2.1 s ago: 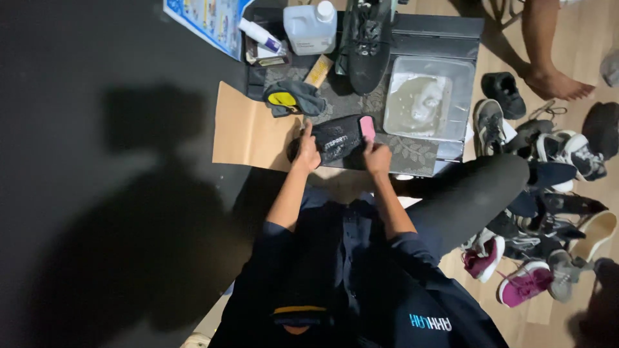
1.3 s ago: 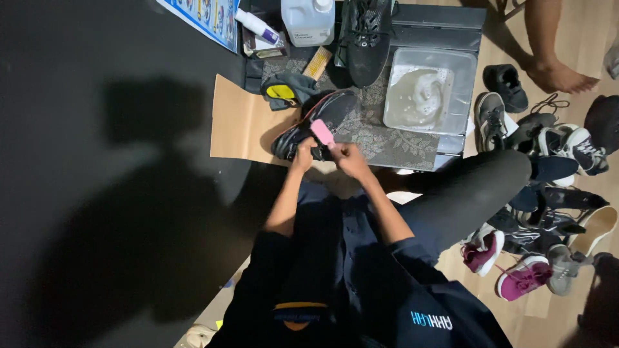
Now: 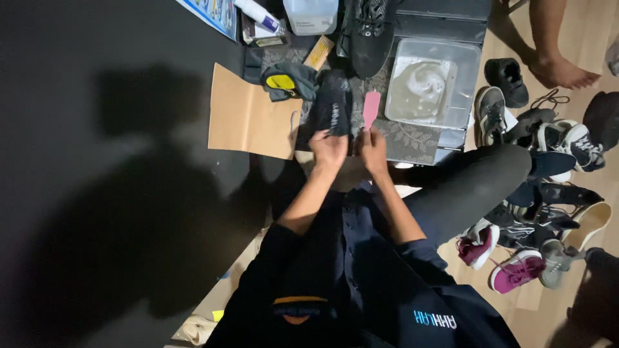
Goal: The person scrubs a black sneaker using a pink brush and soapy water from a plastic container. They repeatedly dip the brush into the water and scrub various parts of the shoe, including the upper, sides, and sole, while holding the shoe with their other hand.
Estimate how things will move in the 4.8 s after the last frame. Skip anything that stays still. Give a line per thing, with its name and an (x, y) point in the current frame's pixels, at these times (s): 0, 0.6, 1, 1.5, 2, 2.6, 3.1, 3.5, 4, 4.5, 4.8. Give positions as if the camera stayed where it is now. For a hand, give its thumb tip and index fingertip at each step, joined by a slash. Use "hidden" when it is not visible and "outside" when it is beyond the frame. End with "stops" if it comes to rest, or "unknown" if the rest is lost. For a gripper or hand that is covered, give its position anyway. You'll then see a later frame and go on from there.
pink scrub brush: (370, 110) (341, 122) (412, 124) (396, 123) (388, 125) (379, 119) (343, 96) (329, 85) (326, 106) (334, 130) (339, 130)
black sneaker with white lettering: (333, 108) (341, 119) (341, 119) (341, 119) (341, 119) (341, 119) (341, 119) (341, 119) (341, 119) (357, 117) (368, 122)
left hand: (326, 130)/(332, 117) (349, 129)/(360, 143) (356, 128)/(366, 139) (358, 136)/(368, 135) (360, 139)/(369, 135) (357, 125)/(365, 137) (344, 107)/(349, 112) (329, 93)/(325, 104) (343, 122)/(332, 113) (354, 140)/(348, 136) (343, 137)/(346, 142)
right hand: (366, 128)/(361, 139) (348, 143)/(347, 152) (381, 121)/(371, 135) (389, 117)/(353, 113) (377, 122)/(347, 117) (363, 132)/(361, 151) (409, 154)/(406, 165) (496, 169)/(456, 208) (502, 168)/(492, 199) (394, 152)/(401, 147) (379, 148)/(403, 127)

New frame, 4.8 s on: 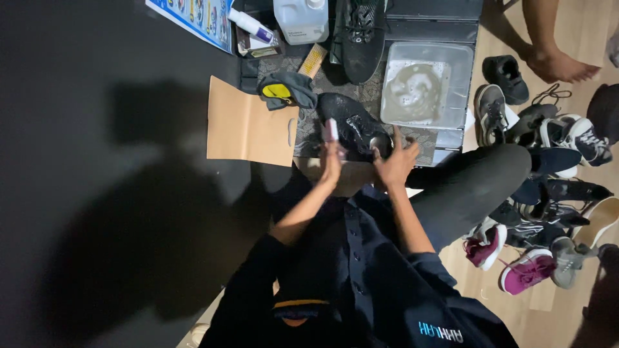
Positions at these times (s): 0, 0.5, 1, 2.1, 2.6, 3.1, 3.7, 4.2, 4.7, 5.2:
pink scrub brush: (332, 133) (348, 129) (342, 126) (280, 88) (306, 94) (330, 114) (362, 131) (289, 93) (317, 107) (346, 119)
black sneaker with white lettering: (352, 127) (346, 121) (344, 122) (342, 124) (342, 126) (346, 131) (334, 124) (339, 130) (347, 130) (347, 130)
grey and yellow cloth: (286, 91) (286, 91) (286, 91) (258, 80) stops
left hand: (336, 140)/(339, 144) (337, 133)/(334, 134) (329, 134)/(329, 132) (284, 104)/(280, 108) (304, 102)/(299, 107) (326, 119)/(320, 124) (351, 134)/(345, 139) (289, 106)/(292, 106) (313, 117)/(313, 120) (334, 122)/(329, 128)
right hand: (371, 150)/(394, 128) (356, 148)/(365, 146) (362, 142)/(368, 146) (359, 145)/(365, 146) (354, 160)/(355, 154) (375, 152)/(394, 143) (368, 145)/(384, 127) (370, 148)/(382, 134) (372, 147)/(380, 133) (370, 147)/(375, 139)

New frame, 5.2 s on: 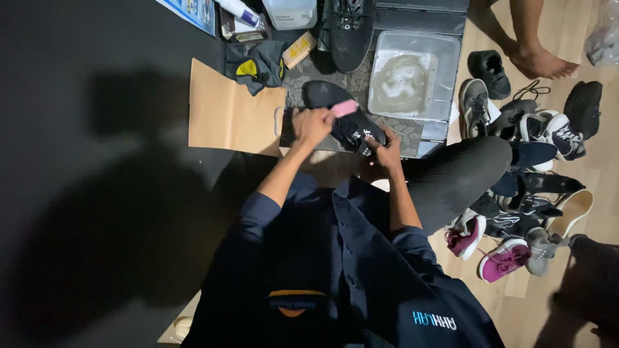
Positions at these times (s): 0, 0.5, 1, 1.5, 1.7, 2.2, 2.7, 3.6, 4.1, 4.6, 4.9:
pink scrub brush: (342, 109) (355, 120) (337, 104) (307, 86) (342, 126) (356, 133) (334, 108) (303, 100) (327, 111) (347, 129) (313, 100)
left hand: (330, 112)/(325, 119) (340, 119)/(333, 127) (325, 109)/(320, 118) (299, 95)/(293, 106) (330, 127)/(320, 136) (339, 130)/(332, 135) (322, 118)/(319, 119) (302, 109)/(295, 118) (316, 114)/(310, 123) (333, 128)/(323, 135) (308, 108)/(298, 120)
right hand: (365, 139)/(371, 130) (364, 140)/(372, 130) (365, 138)/(372, 130) (366, 136)/(377, 122) (372, 133)/(374, 122) (380, 139)/(371, 135) (379, 138)/(374, 137) (373, 137)/(376, 131) (369, 136)/(378, 127) (359, 137)/(366, 128) (358, 137)/(365, 130)

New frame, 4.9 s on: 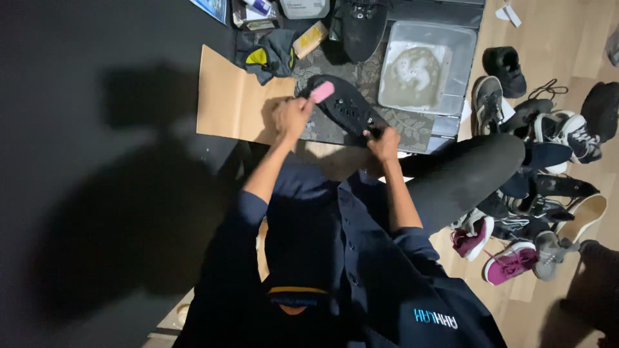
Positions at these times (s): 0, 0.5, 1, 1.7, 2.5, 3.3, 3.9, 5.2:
pink scrub brush: (320, 93) (323, 92) (311, 88) (425, 84) (418, 74) (383, 85) (319, 98) (310, 72)
left hand: (314, 101)/(304, 113) (320, 101)/(312, 111) (304, 93)/(296, 100) (413, 85)/(407, 83) (407, 78)/(401, 74) (366, 88)/(366, 85) (306, 109)/(307, 109) (309, 82)/(302, 90)
right hand: (364, 132)/(372, 125) (374, 140)/(375, 123) (369, 138)/(375, 127) (369, 140)/(375, 128) (370, 142)/(373, 129) (362, 136)/(371, 128) (365, 132)/(371, 132) (361, 155)/(354, 142)

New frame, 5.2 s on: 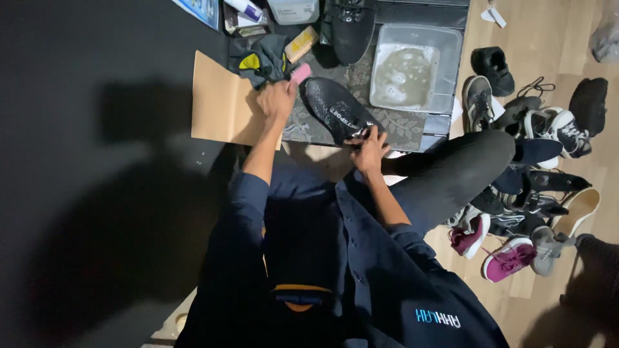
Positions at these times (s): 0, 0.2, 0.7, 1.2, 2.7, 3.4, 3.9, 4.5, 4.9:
pink scrub brush: (299, 75) (340, 99) (310, 91) (307, 85) (307, 81) (305, 96) (307, 78) (318, 94) (320, 116)
left hand: (299, 86)/(292, 93) (326, 104)/(320, 110) (302, 100)/(298, 107) (304, 93)/(296, 102) (302, 92)/(297, 103) (298, 106)/(295, 115) (305, 90)/(300, 101) (309, 101)/(303, 113) (313, 124)/(319, 127)
right hand: (353, 155)/(345, 142) (346, 151)/(347, 146) (346, 145)/(351, 145) (353, 139)/(355, 136) (368, 149)/(373, 129) (370, 148)/(371, 129) (368, 147)/(373, 130) (365, 145)/(377, 126) (348, 136)/(362, 126)

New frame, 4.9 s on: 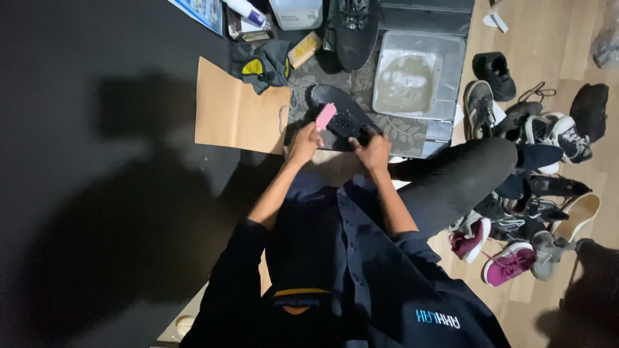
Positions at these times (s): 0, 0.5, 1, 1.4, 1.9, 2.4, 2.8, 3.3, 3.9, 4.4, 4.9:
pink scrub brush: (324, 118) (343, 128) (350, 126) (353, 130) (317, 98) (289, 82) (324, 110) (353, 131) (301, 89) (310, 89) (345, 130)
left hand: (317, 126)/(323, 129) (333, 135)/(333, 132) (338, 131)/(335, 130) (343, 134)/(339, 134) (311, 109)/(310, 112) (290, 91)/(287, 99) (311, 121)/(309, 120) (335, 136)/(336, 134) (294, 98)/(292, 101) (305, 106)/(305, 110) (324, 130)/(324, 132)
right hand: (351, 138)/(366, 129) (368, 122)/(375, 116) (360, 131)/(369, 122) (359, 149)/(361, 118) (359, 148)/(359, 117) (355, 149)/(355, 118) (352, 150)/(355, 117) (351, 153)/(372, 123) stops

